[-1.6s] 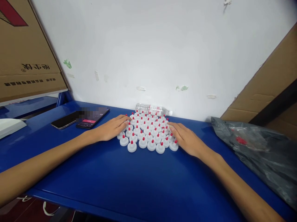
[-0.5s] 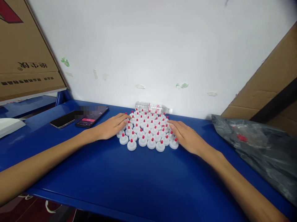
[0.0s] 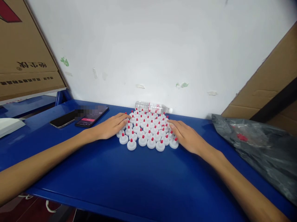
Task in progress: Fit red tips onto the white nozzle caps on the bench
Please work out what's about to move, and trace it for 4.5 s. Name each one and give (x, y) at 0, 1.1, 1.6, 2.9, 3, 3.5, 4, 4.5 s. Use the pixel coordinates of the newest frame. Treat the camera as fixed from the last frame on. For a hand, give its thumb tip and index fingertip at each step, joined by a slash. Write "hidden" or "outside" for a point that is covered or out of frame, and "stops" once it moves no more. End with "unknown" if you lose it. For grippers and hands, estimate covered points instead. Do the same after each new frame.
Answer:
left hand: (128, 120)/(131, 120) (128, 120)/(131, 119) (128, 121)/(132, 119) (128, 120)/(131, 118) (128, 119)/(132, 117) (129, 127)/(133, 123) (136, 147)/(133, 148) (137, 143)/(133, 144)

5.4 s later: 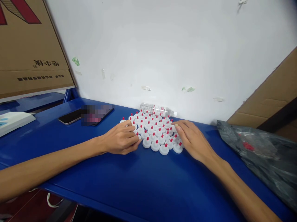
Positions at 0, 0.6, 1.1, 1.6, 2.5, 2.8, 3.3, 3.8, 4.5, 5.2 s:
white nozzle cap with red tip: hidden hidden (132, 155) (134, 157) (151, 150) (151, 149) (150, 150) stops
left hand: (141, 139)/(129, 145) (139, 141)/(140, 141) (138, 148)/(137, 147) (140, 146)/(139, 144) (143, 147)/(143, 150) (144, 148)/(145, 147) (143, 149)/(140, 151) (144, 150)/(137, 154) (144, 149)/(142, 153) (142, 149)/(144, 152)
right hand: (177, 127)/(171, 126) (168, 140)/(160, 134) (136, 168)/(133, 149) (133, 169)/(133, 154) (153, 153)/(147, 146) (152, 152)/(148, 145) (149, 152)/(147, 147) stops

